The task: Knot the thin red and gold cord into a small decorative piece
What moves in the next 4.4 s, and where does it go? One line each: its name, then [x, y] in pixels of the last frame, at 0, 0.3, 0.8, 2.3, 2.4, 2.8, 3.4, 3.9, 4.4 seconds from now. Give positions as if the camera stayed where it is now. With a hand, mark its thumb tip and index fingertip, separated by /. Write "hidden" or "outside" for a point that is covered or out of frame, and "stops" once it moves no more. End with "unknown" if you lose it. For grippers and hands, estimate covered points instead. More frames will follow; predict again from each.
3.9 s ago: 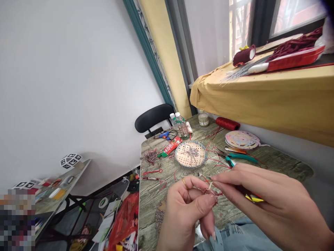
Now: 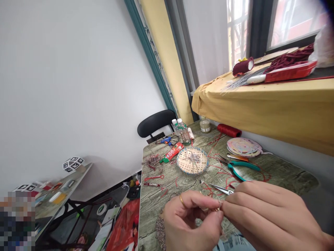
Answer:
thin red and gold cord: [219, 208] [217, 206] [223, 211] [226, 209] [224, 209] [224, 207] [220, 201] [220, 208] [219, 202]
left hand: [225, 215]/[216, 207] [213, 198]/[213, 208] [221, 207]/[220, 212] [216, 208]/[219, 213] [218, 208]/[220, 212] [228, 206]/[227, 209] [222, 197]/[219, 201] [224, 209]/[216, 213] [223, 202]/[215, 209]
right hand: [235, 215]/[220, 218] [229, 196]/[223, 198] [225, 222]/[217, 220] [238, 173]/[236, 182] [236, 171]/[228, 174] [215, 194]/[223, 221] [215, 198]/[224, 209] [227, 195]/[228, 214] [232, 201]/[224, 209]

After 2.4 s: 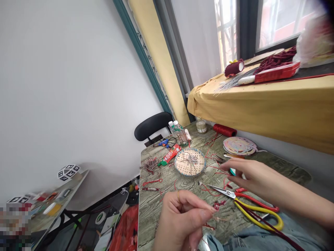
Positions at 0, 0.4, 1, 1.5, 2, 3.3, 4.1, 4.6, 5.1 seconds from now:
thin red and gold cord: [216, 211] [217, 209] [214, 203] [213, 210] [212, 204] [215, 202] [217, 211] [219, 228] [213, 220]
left hand: [210, 211]/[213, 215] [220, 209]/[219, 211] [215, 199]/[212, 204] [217, 211]/[210, 216] [216, 204]/[208, 212] [206, 203]/[216, 201] [209, 211]/[218, 220] [209, 217]/[217, 221] unknown
right hand: [230, 171]/[223, 175] [208, 196]/[216, 224] [209, 200]/[218, 211] [220, 196]/[221, 216] [224, 202]/[218, 211] [220, 203]/[219, 219] [226, 208]/[225, 227] unknown

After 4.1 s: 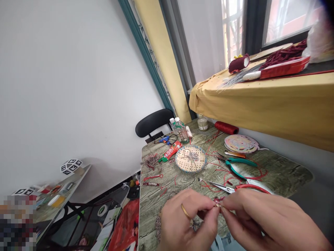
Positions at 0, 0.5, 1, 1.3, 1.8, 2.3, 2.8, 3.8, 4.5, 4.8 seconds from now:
thin red and gold cord: [219, 206] [221, 222] [215, 215] [210, 200] [201, 185] [200, 184] [205, 190] [221, 221] [214, 219] [216, 217]

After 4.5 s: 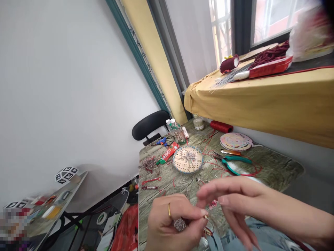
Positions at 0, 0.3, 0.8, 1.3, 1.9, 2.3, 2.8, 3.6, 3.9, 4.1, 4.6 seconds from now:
thin red and gold cord: [207, 220] [209, 217] [208, 209] [203, 201] [201, 199] [206, 205] [208, 212] [210, 220] [208, 210] [210, 208] [208, 205]
left hand: [207, 216]/[214, 221] [212, 216]/[212, 218] [208, 208]/[209, 211] [193, 202]/[207, 209] [197, 201]/[203, 201] [196, 204]/[206, 206] [199, 209]/[211, 217] [205, 219]/[213, 222] [207, 215]/[210, 217] [207, 215]/[213, 222] [196, 207]/[207, 208]
right hand: [212, 195]/[200, 199] [206, 212]/[216, 223] [209, 201]/[220, 215] [213, 201]/[214, 220] [196, 197]/[205, 210] [206, 209]/[206, 215] [201, 220]/[205, 222] [206, 218]/[216, 238] [206, 200]/[220, 213] [209, 197]/[226, 219] [206, 205]/[229, 234]

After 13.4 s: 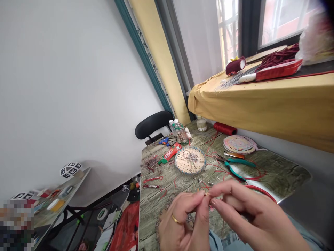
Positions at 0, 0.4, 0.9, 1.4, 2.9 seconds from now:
thin red and gold cord: [207, 195] [213, 203] [209, 210] [215, 220] [215, 210]
left hand: [202, 198]/[207, 196] [209, 204]/[217, 204] [200, 206]/[211, 210] [213, 220]/[215, 219] [230, 228]/[215, 214]
right hand: [209, 197]/[204, 200] [211, 208]/[208, 215] [208, 189]/[209, 207] [211, 216]/[225, 228] [208, 190]/[222, 208]

